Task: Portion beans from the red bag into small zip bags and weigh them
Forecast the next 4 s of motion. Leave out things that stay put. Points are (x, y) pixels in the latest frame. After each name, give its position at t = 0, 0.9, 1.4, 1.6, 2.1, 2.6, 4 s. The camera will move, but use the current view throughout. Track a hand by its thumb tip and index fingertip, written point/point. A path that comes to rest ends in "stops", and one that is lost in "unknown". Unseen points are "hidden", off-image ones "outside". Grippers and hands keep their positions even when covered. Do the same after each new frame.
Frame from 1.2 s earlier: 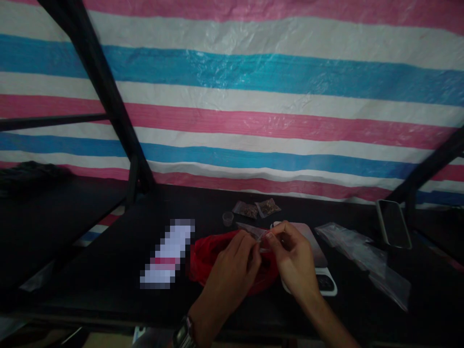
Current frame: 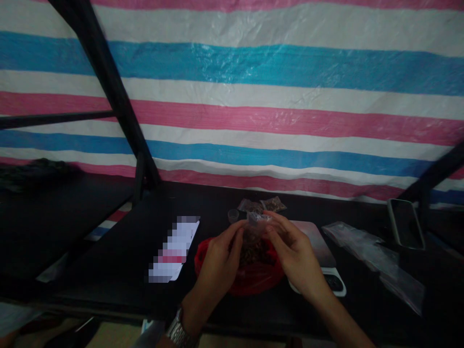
small clear zip bag: (258, 221) (368, 218) (337, 231) hidden hidden hidden hidden
small clear zip bag: (273, 204) (273, 204) (273, 204) (273, 204) (268, 200) (256, 228) (259, 224)
left hand: (242, 230)/(249, 222) (241, 237)/(250, 224) (239, 237)/(251, 226) (238, 245)/(254, 235) (239, 246)/(256, 237) (259, 232)/(261, 242) (240, 245)/(238, 248)
right hand: (263, 226)/(260, 212) (368, 217)/(375, 209) (348, 229)/(339, 227) (296, 206)/(292, 209) (269, 202)/(270, 211) (260, 239)/(260, 249) (268, 219)/(275, 212)

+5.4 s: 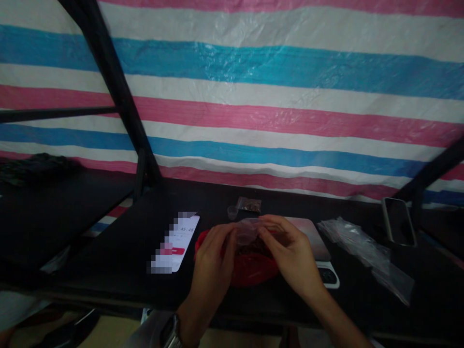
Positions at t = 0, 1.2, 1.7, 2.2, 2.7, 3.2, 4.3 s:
small clear zip bag: (249, 205) (249, 205) (249, 205) (255, 200) (267, 226) (260, 223) (260, 225)
left hand: (233, 232)/(240, 228) (238, 233)/(238, 227) (249, 243)/(257, 240) (248, 228)/(251, 225) (269, 227)/(263, 234) (263, 232)/(262, 240) (243, 231)/(247, 224)
right hand: (259, 227)/(257, 221) (363, 225)/(368, 215) (293, 207)/(286, 205) (262, 205)/(256, 202) (280, 235)/(269, 227) (274, 226)/(272, 232) (262, 219)/(269, 207)

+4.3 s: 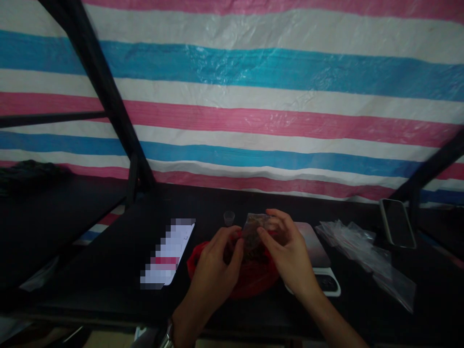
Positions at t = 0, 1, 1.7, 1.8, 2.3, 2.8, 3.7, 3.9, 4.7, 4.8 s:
small clear zip bag: (257, 232) (257, 232) (256, 229) (258, 229) (255, 221) (247, 220) (349, 234) hidden hidden hidden
red plastic bag of beans: (238, 267) (238, 267) (238, 267) (238, 267) (238, 267) (238, 267) (238, 267) (244, 269) (245, 270) (247, 267)
left hand: (240, 239)/(244, 231) (239, 239)/(247, 237) (242, 240)/(246, 238) (243, 241)/(247, 243) (242, 237)/(242, 234) (237, 234)/(225, 222) (192, 302)/(181, 289) (212, 274)/(193, 259) (214, 282)/(228, 240) (212, 285)/(229, 246)
right hand: (258, 226)/(266, 212) (260, 229)/(262, 213) (261, 228)/(268, 213) (261, 228)/(269, 214) (257, 234)/(265, 209) (253, 243)/(253, 220) (341, 237)/(341, 236) (326, 231)/(321, 226) (281, 253)/(260, 248) (281, 257)/(263, 257)

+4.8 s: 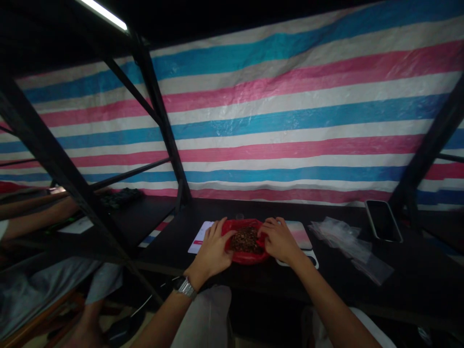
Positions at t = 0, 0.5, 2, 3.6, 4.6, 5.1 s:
left hand: (225, 251)/(236, 231) (219, 244)/(224, 219) (247, 309)/(256, 304) (241, 253)/(243, 227) (253, 317)/(259, 315) (256, 312)/(265, 310)
right hand: (270, 239)/(258, 239) (270, 233)/(255, 222) (321, 269)/(302, 257) (308, 243)/(302, 245) (319, 259)/(309, 260) (320, 246)/(312, 246)

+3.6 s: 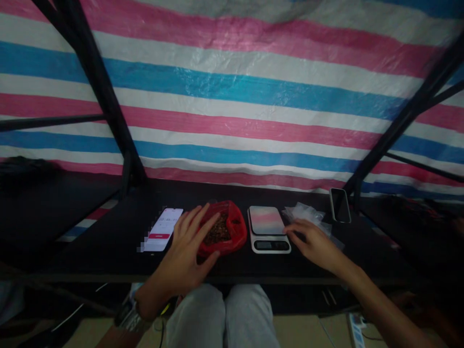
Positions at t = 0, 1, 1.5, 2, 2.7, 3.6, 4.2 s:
small clear zip bag: hidden hidden hidden (297, 212) (305, 193) (324, 209) (264, 221)
left hand: (215, 247)/(219, 217) (225, 311)/(233, 308) (228, 306)/(239, 303) (227, 303)/(240, 301) (279, 196)/(265, 178) (308, 210)/(308, 190) (274, 237)/(268, 201)
right hand: (286, 230)/(279, 231) (294, 244)/(283, 245) (296, 232)/(287, 231) (302, 213)/(301, 218) (313, 195)/(314, 202) (326, 213)/(327, 221) (264, 222)/(267, 227)

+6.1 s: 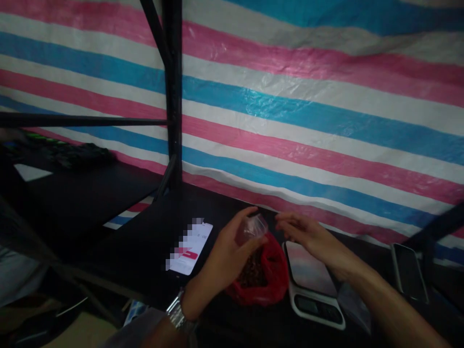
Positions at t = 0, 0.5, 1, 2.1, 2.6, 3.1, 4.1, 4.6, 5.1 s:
small clear plastic cup: (245, 227) (244, 225) hidden (251, 251) (251, 251) (255, 250) (258, 236) (260, 227) (243, 248)
small clear zip bag: (254, 227) (218, 208) (235, 251) (232, 236) (229, 242) (230, 246) (244, 248) (237, 241) (227, 242)
left hand: (265, 237)/(259, 213) (217, 205)/(226, 206) (247, 253)/(250, 245) (241, 229)/(238, 229) (241, 235)/(236, 237) (238, 235)/(233, 238) (248, 251)/(248, 230) (242, 242)/(235, 229) (235, 239)/(230, 233)
right hand: (274, 227)/(269, 225) (247, 232)/(240, 222) (273, 269)/(262, 251) (251, 265)/(246, 251) (252, 264)/(247, 248) (254, 254)/(251, 244) (257, 245)/(255, 233) (259, 236)/(258, 225) (246, 248)/(244, 243)

